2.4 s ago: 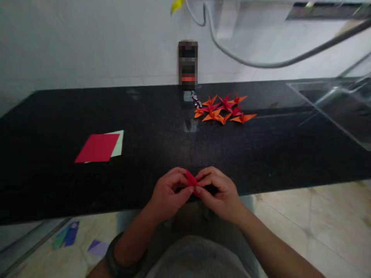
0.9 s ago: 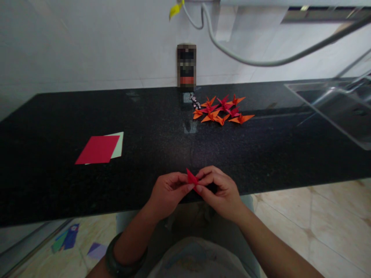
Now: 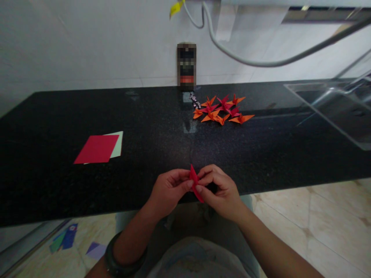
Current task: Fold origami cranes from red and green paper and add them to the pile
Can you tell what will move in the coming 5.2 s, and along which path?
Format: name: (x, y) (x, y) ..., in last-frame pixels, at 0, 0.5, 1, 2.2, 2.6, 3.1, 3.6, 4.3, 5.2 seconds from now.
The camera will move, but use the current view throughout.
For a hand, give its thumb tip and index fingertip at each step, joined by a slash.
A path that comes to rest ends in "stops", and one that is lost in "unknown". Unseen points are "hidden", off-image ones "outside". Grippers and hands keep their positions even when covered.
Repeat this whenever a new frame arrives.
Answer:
red origami paper crane: (195, 183) (195, 184) (195, 183) (196, 185) (196, 183) (192, 175) (189, 176) (190, 178) (195, 180)
left hand: (196, 183)/(196, 177) (195, 185)/(196, 184) (195, 185)/(195, 187) (195, 184)/(195, 187) (196, 183)/(197, 178) (192, 180)/(195, 179) (196, 179)/(196, 180) (194, 179)/(195, 181) (194, 178)/(194, 187)
right hand: (199, 187)/(201, 190) (199, 188)/(200, 191) (200, 186)/(198, 188) (201, 186)/(200, 191) (202, 185)/(201, 188) (196, 179)/(196, 181) (196, 180)/(194, 182) (196, 181)/(197, 181) (195, 186)/(191, 176)

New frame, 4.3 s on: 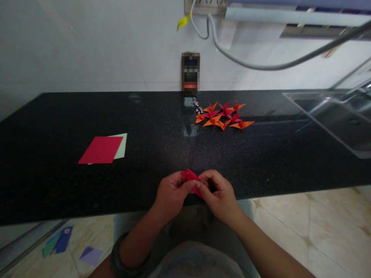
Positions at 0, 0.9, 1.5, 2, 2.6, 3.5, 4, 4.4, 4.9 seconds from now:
red origami paper crane: (192, 180) (197, 183) (197, 184) (192, 179) (189, 179) (191, 180) (193, 182) (193, 186) (194, 193)
left hand: (196, 181)/(197, 183) (196, 181)/(196, 190) (195, 182)/(194, 188) (195, 181)/(197, 183) (196, 182)/(198, 184) (196, 182)/(198, 185) (195, 182)/(197, 187) (194, 183)/(195, 190) (194, 184)/(193, 195)
right hand: (198, 183)/(199, 184) (197, 189)/(193, 178) (197, 192)/(193, 180) (200, 187)/(195, 182) (200, 184)/(195, 185) (200, 184)/(198, 183) (199, 185)/(196, 188) (197, 186)/(197, 185) (198, 189)/(202, 199)

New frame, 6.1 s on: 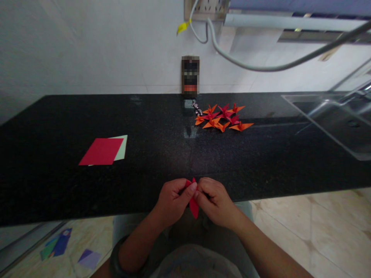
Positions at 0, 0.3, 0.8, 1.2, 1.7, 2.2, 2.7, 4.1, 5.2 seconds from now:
red origami paper crane: (193, 198) (193, 197) (193, 198) (192, 197) (192, 199) (191, 199) (192, 198) (190, 198) (181, 136)
left hand: (194, 185)/(190, 200) (195, 186)/(190, 200) (194, 185)/(189, 200) (194, 185)/(191, 199) (194, 186)/(191, 200) (194, 187)/(191, 200) (194, 186)/(190, 200) (192, 183)/(188, 197) (187, 120)/(186, 129)
right hand: (197, 192)/(205, 203) (197, 192)/(205, 202) (196, 191)/(204, 203) (195, 190)/(203, 201) (195, 191)/(203, 203) (195, 191)/(203, 203) (195, 192)/(203, 203) (193, 190)/(200, 201) (186, 127)/(191, 138)

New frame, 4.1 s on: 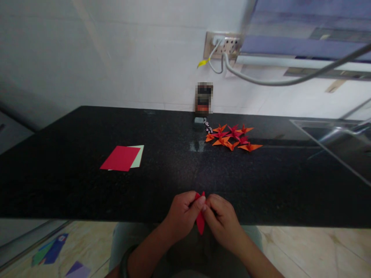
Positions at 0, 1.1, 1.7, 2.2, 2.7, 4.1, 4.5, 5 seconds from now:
red origami paper crane: (200, 213) (198, 152) (203, 152) (202, 154) (199, 153) (199, 159) (200, 160) (203, 159)
left hand: (204, 198)/(199, 213) (206, 140)/(202, 147) (209, 141)/(205, 150) (206, 145)/(202, 154) (200, 142)/(198, 151) (202, 149)/(200, 158) stops
right hand: (203, 206)/(210, 218) (203, 145)/(206, 155) (207, 148)/(208, 155) (204, 152)/(206, 159) (203, 151)/(202, 155) (202, 158)/(199, 156) (200, 161)/(199, 159) (202, 154)/(206, 160)

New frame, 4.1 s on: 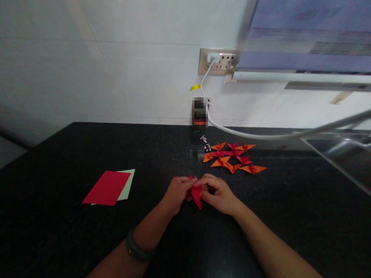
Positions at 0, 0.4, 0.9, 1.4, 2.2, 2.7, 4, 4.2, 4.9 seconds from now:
red origami paper crane: (196, 192) (197, 194) (200, 192) (200, 191) (199, 189) (197, 182) (196, 191) (194, 190) (197, 185)
right hand: (199, 191)/(195, 189) (197, 195)/(195, 193) (198, 185)/(203, 192) (200, 185)/(202, 190) (201, 181)/(207, 190) (199, 192)/(200, 191) (198, 194)/(194, 192) (196, 197)/(192, 193) (197, 190)/(197, 196)

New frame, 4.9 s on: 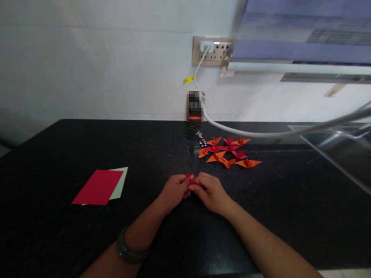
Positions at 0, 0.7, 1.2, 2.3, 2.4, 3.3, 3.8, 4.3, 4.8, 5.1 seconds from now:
red origami paper crane: (191, 181) (191, 178) (189, 178) (190, 178) (190, 178) (196, 175) (196, 173) (194, 176) stops
left hand: (196, 175)/(192, 189) (197, 179)/(194, 191) (193, 173)/(190, 190) (190, 172)/(191, 184) (190, 171)/(191, 184) (197, 181)/(192, 185) (192, 179)/(195, 182) (195, 183)/(192, 190) stops
right hand: (191, 187)/(191, 193) (192, 184)/(198, 184) (191, 184)/(195, 184) (196, 180)/(195, 184) (195, 179)/(195, 184) (196, 181)/(200, 184) stops

